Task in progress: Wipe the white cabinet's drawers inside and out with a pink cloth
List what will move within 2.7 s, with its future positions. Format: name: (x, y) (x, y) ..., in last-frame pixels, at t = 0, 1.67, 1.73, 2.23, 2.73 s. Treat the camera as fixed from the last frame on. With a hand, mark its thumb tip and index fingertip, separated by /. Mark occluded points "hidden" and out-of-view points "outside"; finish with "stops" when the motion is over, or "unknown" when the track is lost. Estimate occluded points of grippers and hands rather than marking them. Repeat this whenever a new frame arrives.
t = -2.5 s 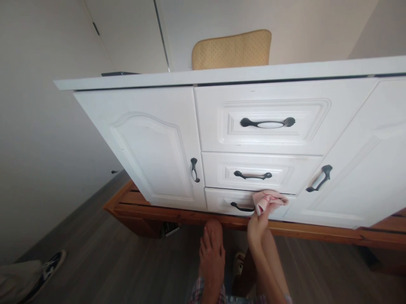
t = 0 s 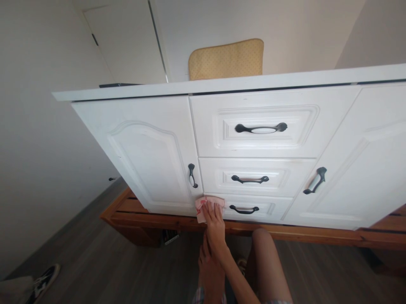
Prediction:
pink cloth: (208, 206) (214, 204) (211, 206) (228, 219) hidden
left hand: (215, 255)/(213, 237) (214, 256)/(214, 239) (214, 256)/(214, 239) (215, 256)/(211, 238) (225, 225)/(229, 213)
right hand: (213, 221)/(202, 207) (215, 221)/(212, 203) (212, 223)/(208, 204) (227, 232)/(221, 216) unknown

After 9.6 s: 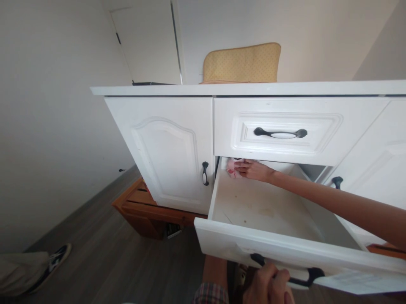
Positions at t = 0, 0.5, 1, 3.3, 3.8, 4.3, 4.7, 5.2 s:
pink cloth: (233, 168) hidden hidden hidden hidden (374, 251) (282, 209) (220, 180)
white drawer with black handle: hidden (286, 262) (286, 261) (271, 202) (265, 183) stops

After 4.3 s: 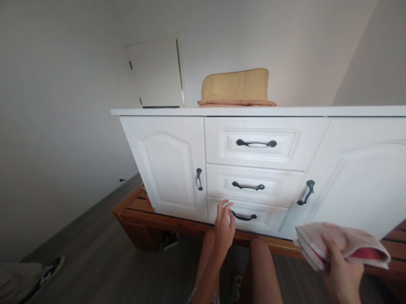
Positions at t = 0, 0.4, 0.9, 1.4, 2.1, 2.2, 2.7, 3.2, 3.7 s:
pink cloth: (339, 244) (265, 210) (213, 186) (284, 197) (234, 176) (232, 175) (230, 198) (289, 243) outside
left hand: (228, 215)/(233, 205) (211, 244)/(206, 238) (215, 241)/(208, 234) (216, 240)/(208, 232) (215, 239)/(207, 233) (215, 239)/(208, 233) (215, 239)/(207, 233) (215, 240)/(213, 230) (239, 232)/(242, 216)

